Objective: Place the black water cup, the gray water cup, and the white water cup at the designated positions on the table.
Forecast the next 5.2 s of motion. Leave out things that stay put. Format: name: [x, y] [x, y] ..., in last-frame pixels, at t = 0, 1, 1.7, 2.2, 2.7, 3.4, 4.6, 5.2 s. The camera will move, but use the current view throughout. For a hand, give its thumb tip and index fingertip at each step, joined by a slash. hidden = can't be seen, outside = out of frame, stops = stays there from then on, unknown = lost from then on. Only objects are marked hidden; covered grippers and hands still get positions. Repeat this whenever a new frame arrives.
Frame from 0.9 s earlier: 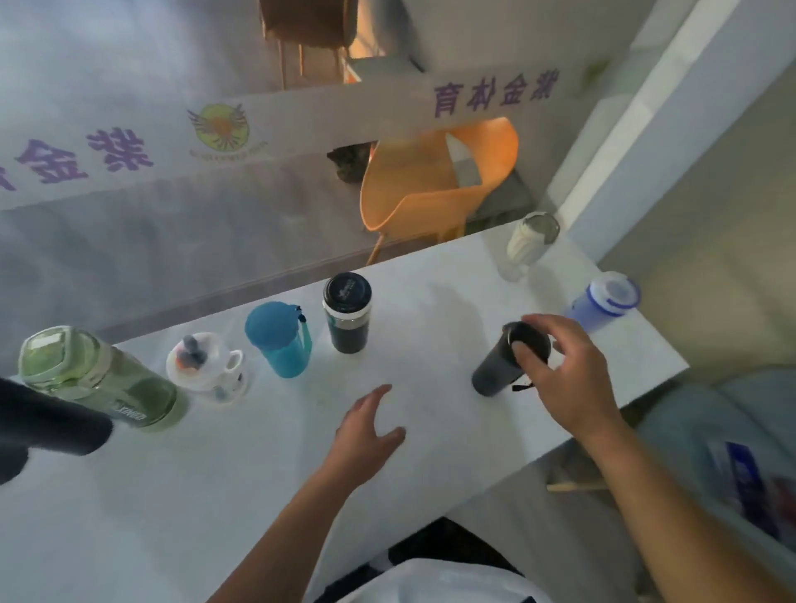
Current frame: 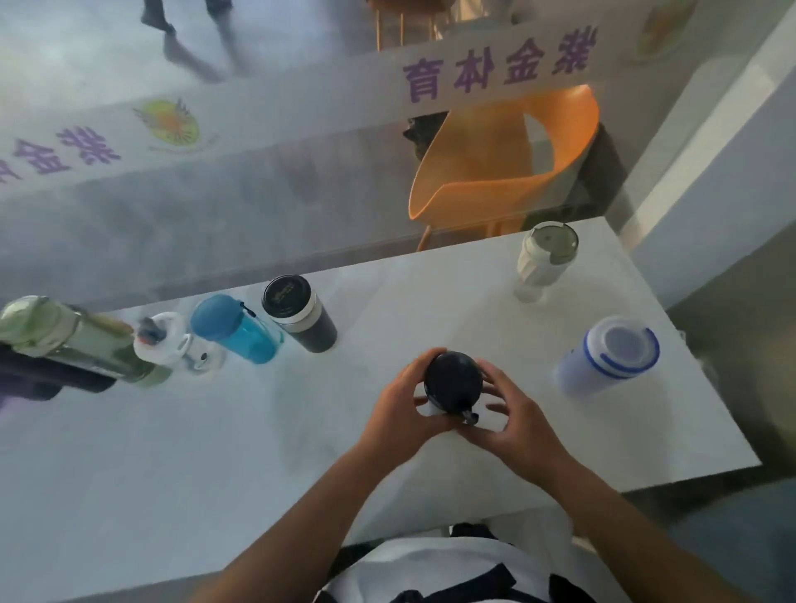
black tumbler with strap: [451, 384] [362, 297] [358, 302] stops
whitish cup with gray lid: [545, 260] [545, 260] [545, 260] [536, 261] [482, 267] [418, 297] [426, 295] [426, 295]
translucent blue cup with white lid: [607, 356] [607, 356] [607, 356] [607, 356] [607, 356] [607, 356] [607, 353] [509, 274]
left hand: [459, 417]/[445, 354] [347, 465]/[323, 421] [360, 450]/[342, 404] [387, 447]/[368, 394] [378, 456]/[364, 402] [371, 466]/[364, 406] [428, 427]/[410, 386] [406, 461]/[398, 412]
right hand: [455, 425]/[469, 362] [344, 315]/[356, 264] [395, 304]/[415, 260] [524, 271]/[534, 220] [477, 284]/[472, 237] [415, 314]/[403, 264] [592, 369]/[610, 316] [493, 282]/[507, 231]

